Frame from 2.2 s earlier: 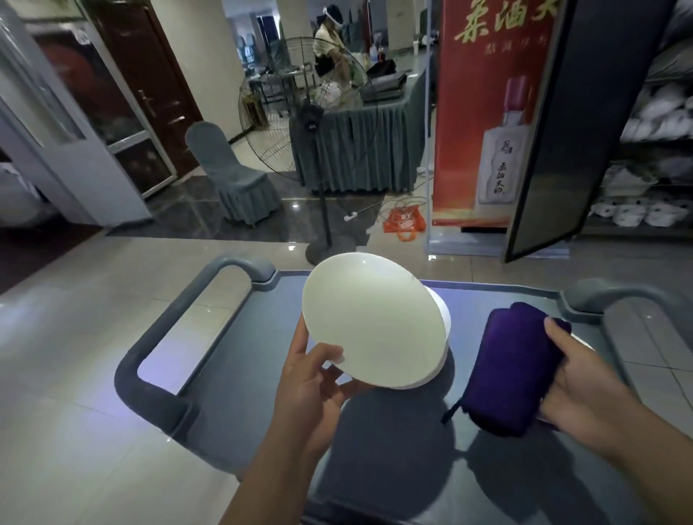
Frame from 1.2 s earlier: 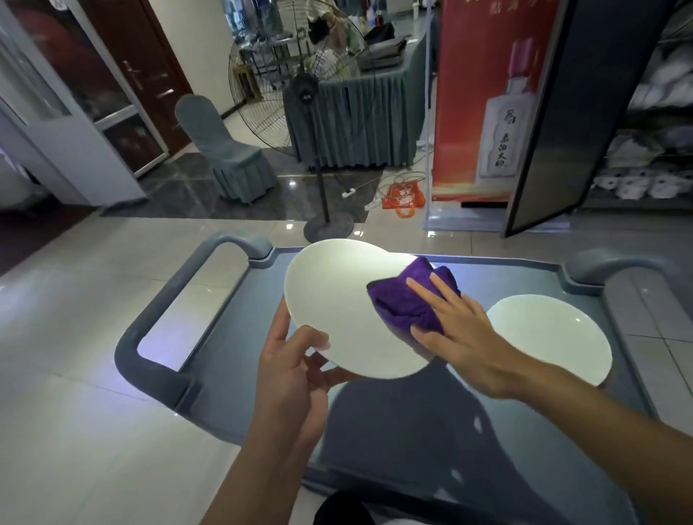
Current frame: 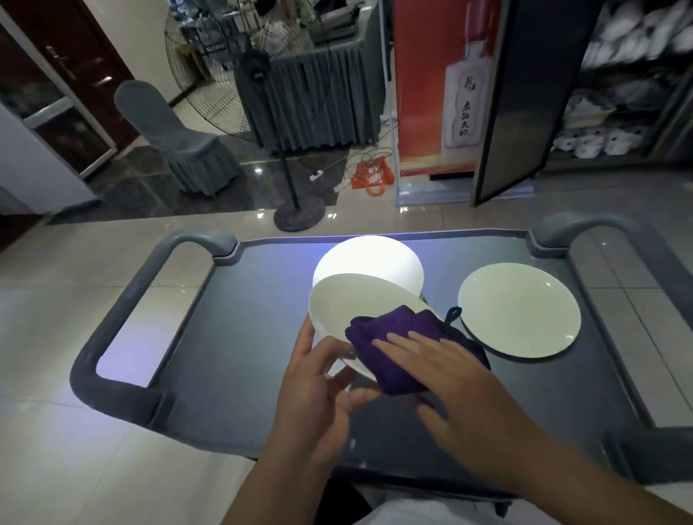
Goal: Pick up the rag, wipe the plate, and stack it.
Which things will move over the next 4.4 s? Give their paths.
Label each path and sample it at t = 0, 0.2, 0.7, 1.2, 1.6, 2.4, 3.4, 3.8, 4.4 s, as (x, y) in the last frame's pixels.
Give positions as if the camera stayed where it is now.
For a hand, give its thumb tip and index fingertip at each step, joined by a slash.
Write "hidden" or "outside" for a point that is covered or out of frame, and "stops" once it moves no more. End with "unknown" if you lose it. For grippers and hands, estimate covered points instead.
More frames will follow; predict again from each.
purple rag: (409, 346) (407, 336) (528, 309) (511, 325) (440, 308) (249, 230) (254, 304) (358, 339) (274, 205)
white round plate: (374, 323) (374, 316) (424, 308) (402, 301) (373, 311) (279, 261) (269, 286) (286, 290) (263, 288)
left hand: (357, 354)/(346, 300) (352, 308)/(349, 283) (359, 325)/(370, 311) (371, 351)/(368, 295) (374, 355)/(377, 306) (306, 297)/(284, 246) (248, 272)/(284, 274) (256, 271)/(284, 259) (212, 294)/(289, 270)
right hand: (411, 408)/(371, 340) (425, 379)/(385, 323) (497, 301)/(477, 269) (520, 288)/(499, 284) (438, 251)/(424, 260) (237, 229)/(242, 213) (262, 358)/(220, 309) (354, 382)/(335, 331) (272, 244)/(266, 196)

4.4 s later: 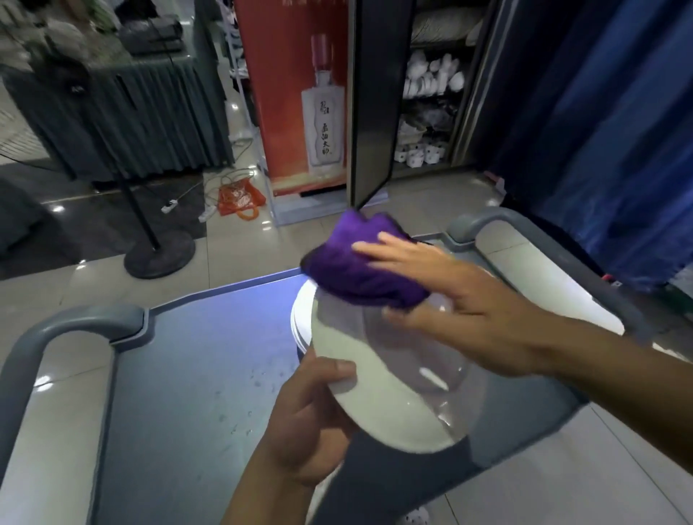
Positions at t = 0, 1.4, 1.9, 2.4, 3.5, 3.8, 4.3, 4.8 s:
purple rag: (366, 261) (466, 368) (412, 281) (421, 339) (363, 345) (356, 404) (471, 463) (378, 442)
white round plate: (396, 363) (349, 320) (395, 339) (356, 333) (318, 390) (312, 408) (298, 419) (324, 425)
left hand: (362, 396)/(385, 330) (350, 342)/(325, 295) (406, 381)/(388, 312) (324, 350)/(336, 306) (276, 395)/(298, 357) (271, 410)/(299, 369) (269, 424)/(281, 382) (310, 422)/(319, 384)
right hand: (382, 307)/(344, 252) (514, 363)/(454, 338) (400, 285)/(387, 274) (449, 393)/(419, 321) (370, 388)/(362, 323) (350, 460)/(346, 392) (500, 425)/(472, 399) (381, 497)/(364, 416)

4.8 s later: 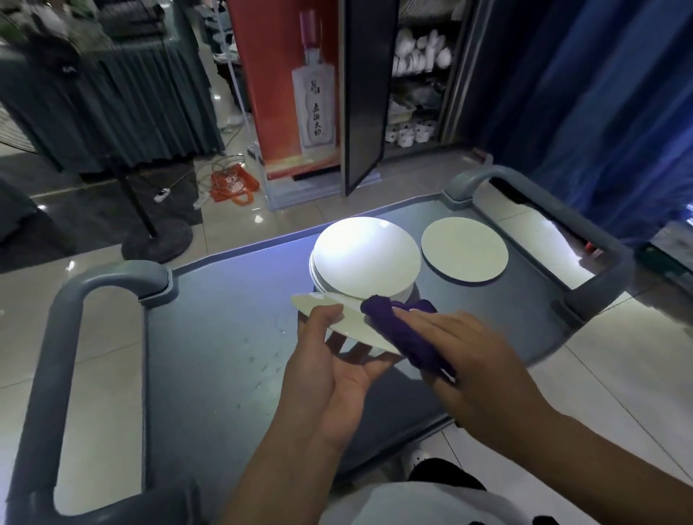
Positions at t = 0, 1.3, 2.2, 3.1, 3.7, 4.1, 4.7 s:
purple rag: (409, 333) (350, 227) (433, 209) (424, 336) (485, 342) (469, 367) (469, 367)
white round plate: (363, 323) (377, 268) (402, 241) (392, 288) (371, 299) (404, 289) (496, 276)
left hand: (354, 313)/(354, 294) (354, 301)/(342, 258) (405, 289)/(367, 214) (366, 304)/(342, 264) (347, 324)/(350, 307) (374, 317)/(380, 299) (466, 288)/(471, 270)
right hand: (414, 380)/(397, 309) (370, 257)/(335, 236) (423, 162)/(411, 173) (437, 343)/(423, 356) (475, 380)/(462, 359) (475, 334)/(468, 329) (546, 263)/(535, 270)

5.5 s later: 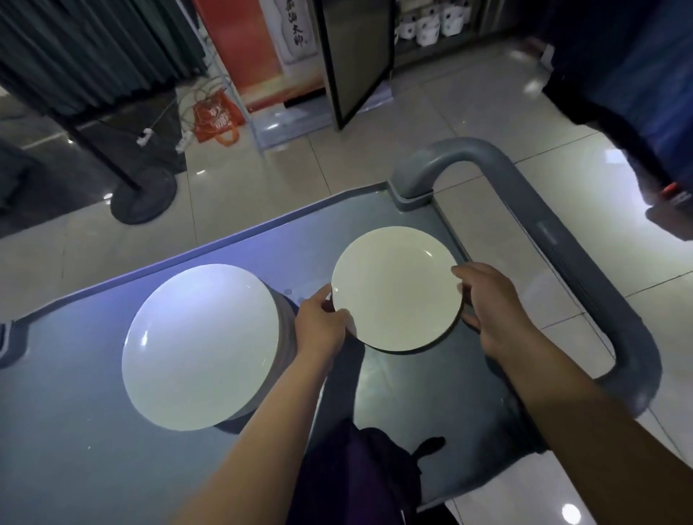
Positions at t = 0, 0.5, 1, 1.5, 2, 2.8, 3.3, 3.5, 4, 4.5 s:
purple rag: (355, 480) (355, 480) (355, 480) (355, 480) (355, 480) (355, 480) (355, 480) (348, 478) (347, 492) (347, 490)
white round plate: (201, 345) (201, 345) (201, 345) (184, 338) (126, 288) (71, 354) (80, 455) (86, 458) (58, 405) (88, 367)
left hand: (342, 324)/(353, 296) (356, 312)/(346, 282) (134, 390)/(119, 368) (132, 391)/(108, 359) (74, 353)/(27, 321) (77, 457)/(25, 387) outside/(38, 486) outside/(41, 489) (75, 485)/(0, 436) (75, 428)/(13, 378)
right hand: (452, 271)/(448, 270) (432, 298)/(439, 268) (264, 319)/(264, 317) (251, 311)/(247, 312) (208, 273)/(202, 256) (195, 315)/(195, 274) outside/(333, 507) outside/(337, 513) (347, 483)/(335, 470) (334, 478)/(331, 449)

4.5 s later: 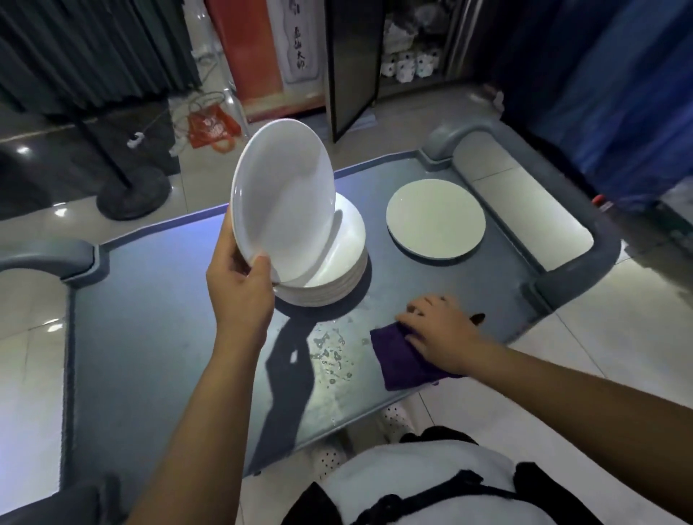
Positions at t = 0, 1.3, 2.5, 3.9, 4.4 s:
purple rag: (418, 353) (404, 226) (381, 240) (220, 183) (259, 246)
white round plate: (284, 201) (310, 199) (347, 183) (282, 234) (197, 225)
left hand: (266, 249)/(241, 200) (290, 257)/(259, 195) (297, 228)/(300, 195) (267, 302)/(207, 214) (175, 301)/(127, 219)
right hand: (412, 336)/(404, 321) (410, 200)/(398, 194) (368, 218)/(339, 239) (228, 229)/(154, 180) (260, 296)/(199, 275)

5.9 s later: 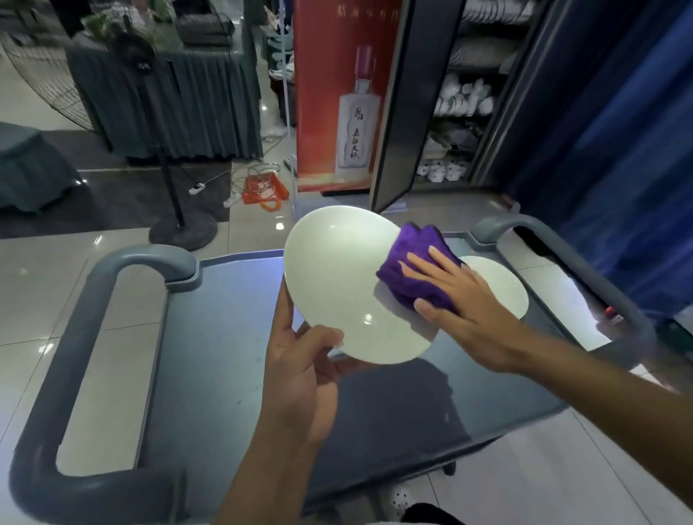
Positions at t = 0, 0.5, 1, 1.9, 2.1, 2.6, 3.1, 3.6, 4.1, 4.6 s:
purple rag: (420, 268) (453, 370) (426, 239) (415, 337) (490, 369) (439, 328) (455, 306) (541, 265) (516, 269) (521, 253)
white round plate: (362, 285) (346, 274) (404, 306) (368, 307) (362, 308) (413, 313) (437, 287) (489, 282) (504, 265) (524, 282)
left hand: (349, 331)/(310, 259) (332, 334)/(297, 267) (399, 360)/(367, 275) (356, 325)/(316, 278) (340, 327)/(308, 279) (400, 332)/(377, 283) (422, 299)/(395, 262) (458, 258)/(407, 228) (520, 295)/(460, 261) (529, 314)/(532, 257)
right hand: (414, 301)/(396, 265) (471, 297)/(437, 313) (394, 231)/(411, 210) (415, 349)/(398, 336) (499, 314)/(477, 326) (424, 401)/(415, 324) (466, 355)/(442, 299) (526, 278)/(517, 259) (513, 253)/(496, 249) (518, 218)/(495, 228)

